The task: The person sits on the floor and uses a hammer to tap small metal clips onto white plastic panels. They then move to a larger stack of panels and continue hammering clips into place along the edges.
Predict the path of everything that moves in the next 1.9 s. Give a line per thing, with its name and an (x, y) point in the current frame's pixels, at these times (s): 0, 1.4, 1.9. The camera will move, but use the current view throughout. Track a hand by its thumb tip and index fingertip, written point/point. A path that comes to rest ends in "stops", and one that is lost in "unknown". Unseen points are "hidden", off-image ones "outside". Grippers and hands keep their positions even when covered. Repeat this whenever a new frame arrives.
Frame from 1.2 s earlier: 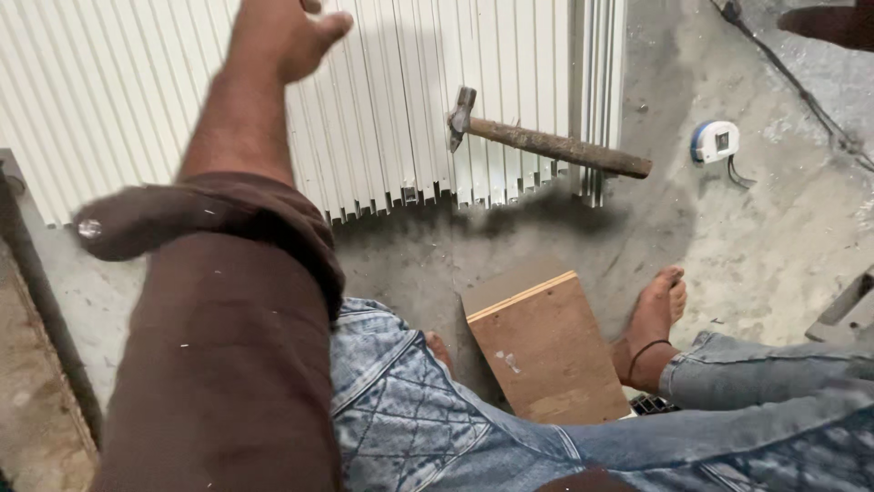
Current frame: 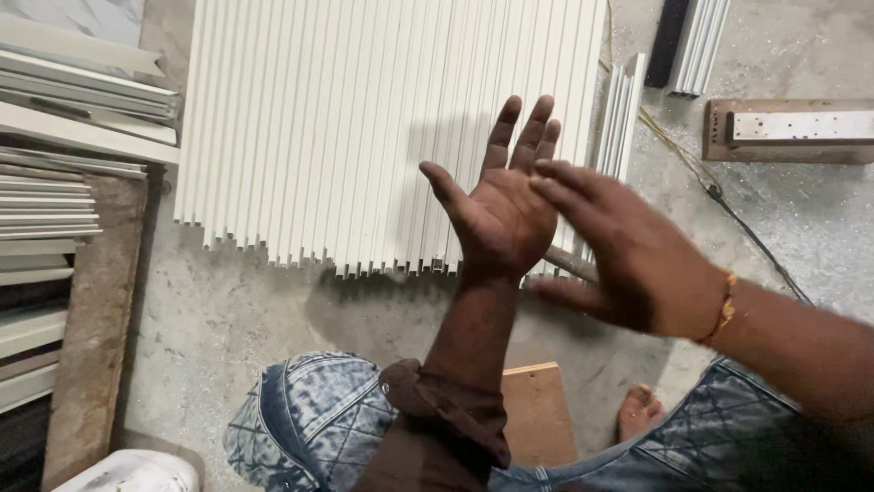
left hand: (417, 161)/(516, 101) (604, 169)/(611, 145) (438, 157)/(541, 91)
right hand: (527, 293)/(537, 178) (541, 277)/(604, 272) (540, 334)/(522, 229)

